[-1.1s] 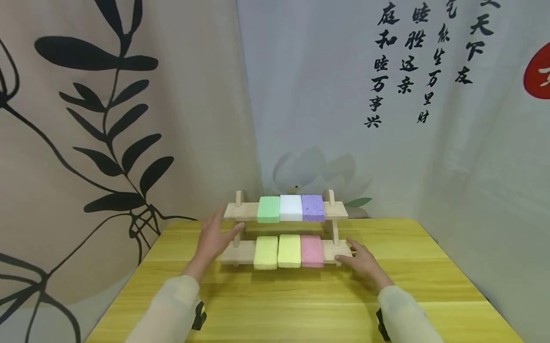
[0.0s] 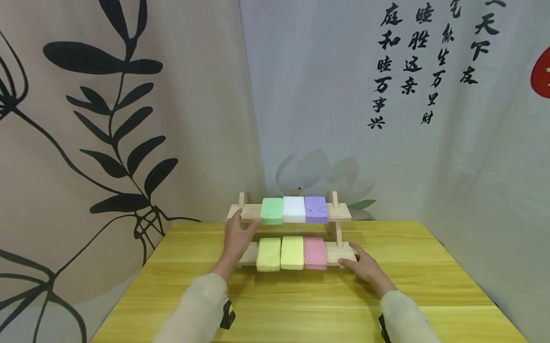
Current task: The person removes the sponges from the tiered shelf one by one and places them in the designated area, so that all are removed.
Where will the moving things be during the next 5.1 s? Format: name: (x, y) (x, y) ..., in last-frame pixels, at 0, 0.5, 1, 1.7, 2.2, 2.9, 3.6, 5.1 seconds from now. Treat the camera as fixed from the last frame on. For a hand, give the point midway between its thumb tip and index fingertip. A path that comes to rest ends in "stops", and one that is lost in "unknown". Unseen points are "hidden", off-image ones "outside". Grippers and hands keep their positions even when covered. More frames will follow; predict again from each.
green sponge: (272, 211) (272, 211) (272, 211) (272, 209) (268, 211) (249, 202) (224, 196) (205, 239)
left hand: (245, 213) (254, 212) (261, 213) (267, 215) (264, 217) (244, 209) (219, 202) (200, 245)

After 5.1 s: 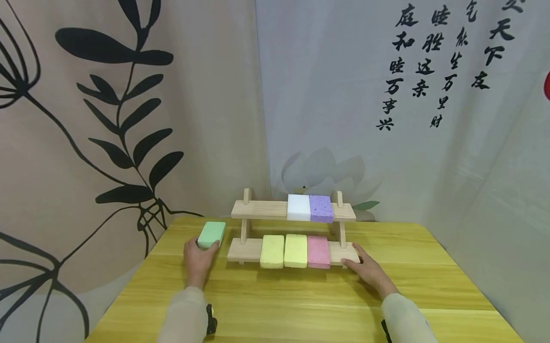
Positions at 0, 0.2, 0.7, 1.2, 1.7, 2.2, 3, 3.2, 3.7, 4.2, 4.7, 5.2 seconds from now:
green sponge: (211, 234) (212, 237) (215, 241) (218, 245) stops
left hand: (203, 240) (204, 244) (206, 247) (203, 244) (202, 231) (217, 212) (261, 202) (271, 202) (285, 203) stops

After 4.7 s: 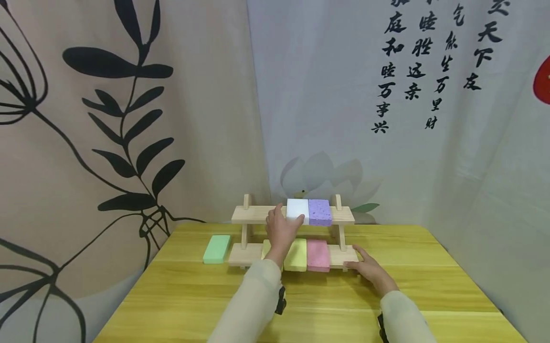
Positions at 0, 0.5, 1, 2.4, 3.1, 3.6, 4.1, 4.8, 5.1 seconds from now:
white sponge: (297, 211) (295, 206) (295, 207) (291, 205) (267, 183) (228, 178) (203, 197) (189, 222) (187, 232)
left hand: (288, 209) (287, 206) (292, 209) (285, 211) (261, 189) (222, 184) (196, 202) (182, 226) (181, 234)

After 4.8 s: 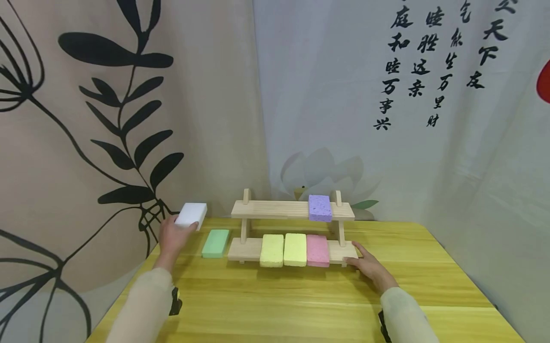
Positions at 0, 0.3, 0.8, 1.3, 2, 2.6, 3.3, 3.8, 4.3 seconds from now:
white sponge: (191, 215) (188, 225) (189, 235) (191, 239) (196, 240) stops
left hand: (183, 219) (181, 227) (181, 240) (183, 244) (182, 235) (194, 206) (236, 184) (275, 188) (299, 196)

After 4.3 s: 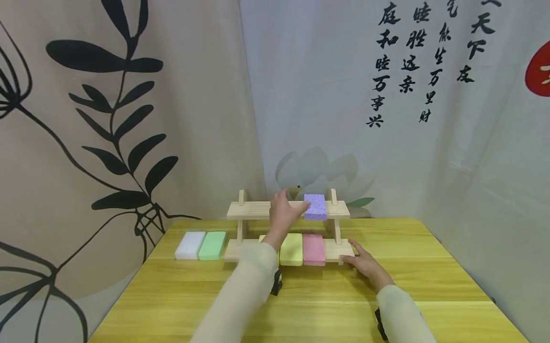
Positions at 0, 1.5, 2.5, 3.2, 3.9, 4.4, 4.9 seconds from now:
purple sponge: (315, 207) (314, 205) (293, 195) (272, 183) (229, 175) (200, 182) (177, 198)
left hand: (293, 196) (311, 211) (288, 201) (266, 189) (221, 181) (192, 188) (168, 202)

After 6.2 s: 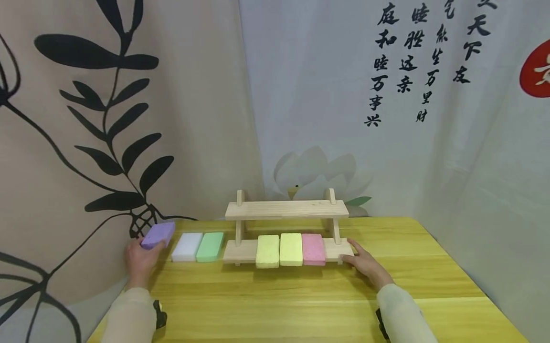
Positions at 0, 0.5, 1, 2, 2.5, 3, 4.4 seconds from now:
purple sponge: (158, 235) (161, 241) (163, 243) (167, 252) stops
left hand: (148, 242) (151, 247) (152, 250) (160, 231) (177, 225) (189, 227) (263, 265)

